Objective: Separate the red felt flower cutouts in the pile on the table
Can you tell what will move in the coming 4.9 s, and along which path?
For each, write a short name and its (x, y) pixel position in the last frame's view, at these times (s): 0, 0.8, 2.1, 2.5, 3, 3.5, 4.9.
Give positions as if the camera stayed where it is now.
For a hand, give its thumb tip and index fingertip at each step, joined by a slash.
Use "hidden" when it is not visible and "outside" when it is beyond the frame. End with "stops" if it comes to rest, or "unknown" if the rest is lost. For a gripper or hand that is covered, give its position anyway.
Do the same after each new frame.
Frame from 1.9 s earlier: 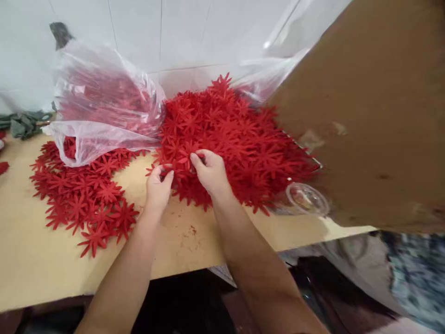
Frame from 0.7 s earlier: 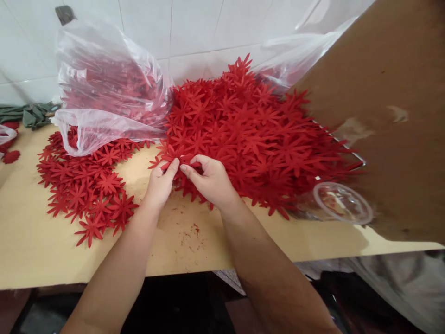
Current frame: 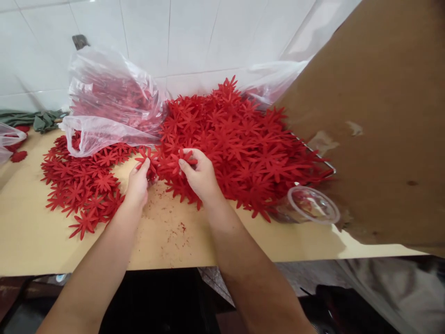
stack of red felt flower cutouts: (147, 161) (152, 163) (159, 165) (162, 167) (153, 165) (154, 166) (167, 172)
left hand: (150, 157)/(152, 159) (157, 162)/(159, 166) (165, 166)/(168, 165) (171, 172)/(170, 171) (162, 166)/(159, 167) (164, 168)/(163, 169) (173, 174)/(173, 171)
right hand: (176, 158)/(180, 159) (183, 152)/(189, 165) (170, 159)/(183, 168) (167, 161)/(171, 174) (173, 162)/(178, 158) (177, 162)/(181, 163) (181, 154)/(188, 168)

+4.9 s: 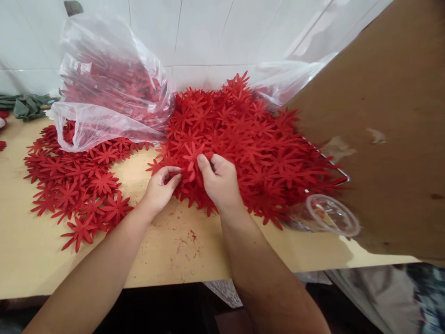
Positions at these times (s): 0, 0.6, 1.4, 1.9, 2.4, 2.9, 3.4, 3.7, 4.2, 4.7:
stack of red felt flower cutouts: (175, 173) (179, 171) (179, 174) (173, 173) (168, 170) (168, 172) (177, 168) (174, 166) stops
red felt flower cutout: hidden hidden hidden (204, 158) (216, 157) (214, 154) hidden hidden hidden hidden
left hand: (183, 176)/(182, 172) (188, 180)/(186, 178) (190, 181)/(186, 181) (183, 175)/(182, 174) (175, 170)/(173, 170) (174, 171)/(169, 169) (183, 169)/(176, 166) (178, 167)/(174, 166) (175, 165)/(170, 163) (174, 164)/(169, 163)
right hand: (197, 155)/(202, 171) (189, 160)/(190, 168) (181, 166)/(184, 165) (197, 161)/(194, 158) (208, 150)/(212, 165) (204, 152)/(210, 164) (185, 161)/(190, 174) (181, 167)/(183, 177) (221, 144)/(222, 155) (215, 146)/(213, 153)

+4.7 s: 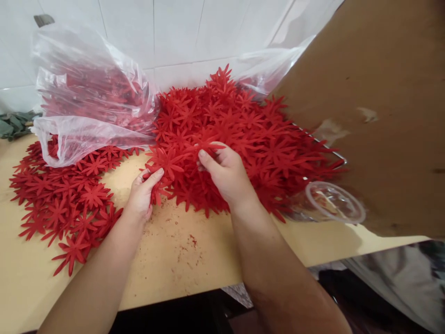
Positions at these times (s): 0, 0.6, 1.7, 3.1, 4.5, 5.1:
left hand: (164, 170)/(159, 168) (163, 169)/(160, 168) (164, 172)/(162, 172) (167, 168)/(160, 173) (166, 170)/(160, 174) (173, 174)/(168, 175)
right hand: (201, 147)/(202, 154) (196, 155)/(200, 137) (189, 152)/(195, 157) (183, 163)/(189, 140) (207, 149)/(210, 141) (170, 172)/(173, 165)

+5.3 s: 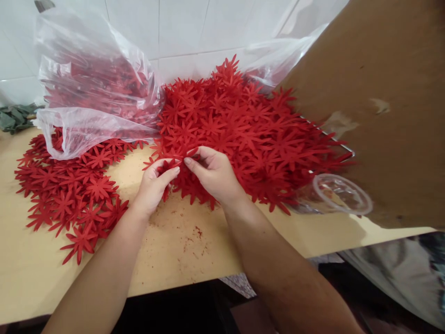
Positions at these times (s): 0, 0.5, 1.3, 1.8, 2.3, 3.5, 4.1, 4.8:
stack of red felt flower cutouts: (174, 161) (175, 165) (159, 162) (164, 162) (167, 165) (175, 169) (174, 170) (176, 165)
left hand: (182, 169)/(177, 166) (190, 167)/(182, 166) (166, 160)/(163, 164) (174, 162)/(172, 167) (179, 165)/(176, 169) (182, 170)/(180, 174) (175, 162)/(172, 164) (178, 163)/(176, 163)
right hand: (180, 159)/(185, 163) (182, 156)/(195, 171) (219, 137)/(228, 151) (319, 158)/(337, 157) (297, 186)/(359, 171) (190, 153)/(199, 161) (175, 174)/(183, 181) (186, 161)/(201, 177)

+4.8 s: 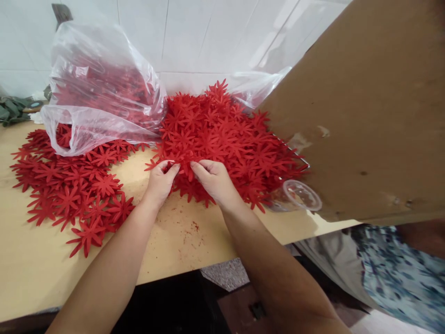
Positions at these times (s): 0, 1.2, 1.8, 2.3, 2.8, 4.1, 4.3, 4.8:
stack of red felt flower cutouts: (181, 166) (161, 163) (167, 163) (169, 164) (179, 167) (178, 164) (177, 166) (177, 161)
red felt flower cutout: hidden (197, 169) (209, 158) (208, 153) hidden hidden hidden hidden
left hand: (182, 164)/(180, 164) (168, 157)/(163, 161) (174, 160)/(168, 163) (179, 162)/(174, 165) (185, 166)/(180, 168) (187, 166)/(182, 166) (185, 167)/(181, 168) (186, 164)/(183, 161)
right hand: (190, 163)/(202, 177) (192, 168)/(196, 172) (204, 158)/(204, 157) (206, 150)/(214, 159) (185, 163)/(188, 161) (185, 158)/(186, 163) (188, 157)/(188, 160) (188, 150)/(200, 165)

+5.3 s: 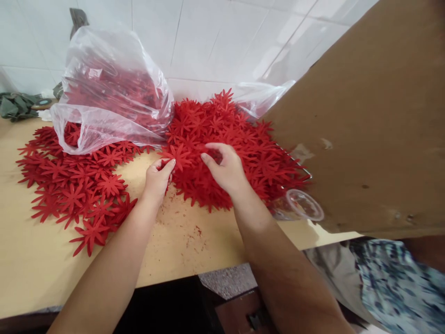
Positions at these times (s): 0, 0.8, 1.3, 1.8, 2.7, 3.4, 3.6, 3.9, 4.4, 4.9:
stack of red felt flower cutouts: (177, 159) (171, 168) (172, 169) (174, 166) (172, 160) (173, 160) (178, 163) (176, 167) stops
red felt flower cutout: (207, 152) (212, 145) hidden hidden hidden hidden hidden hidden hidden hidden
red felt flower cutout: hidden hidden hidden hidden hidden hidden (191, 149) (203, 152) hidden hidden
left hand: (176, 161)/(173, 166) (174, 156)/(183, 164) (165, 160)/(169, 157) (179, 163)/(172, 159) (187, 164)/(179, 159) (193, 168)/(179, 169) (192, 172)/(181, 172) (184, 165)/(179, 180) (190, 173)/(186, 172) (185, 168)/(177, 181)
right hand: (201, 153)/(205, 152) (212, 144)/(215, 151) (164, 178)/(175, 165) (177, 168)/(178, 167) (176, 162)/(173, 158) (175, 157)/(172, 155) (189, 149)/(187, 153) (202, 149)/(200, 160) (194, 159)/(193, 153) (181, 174)/(177, 171)

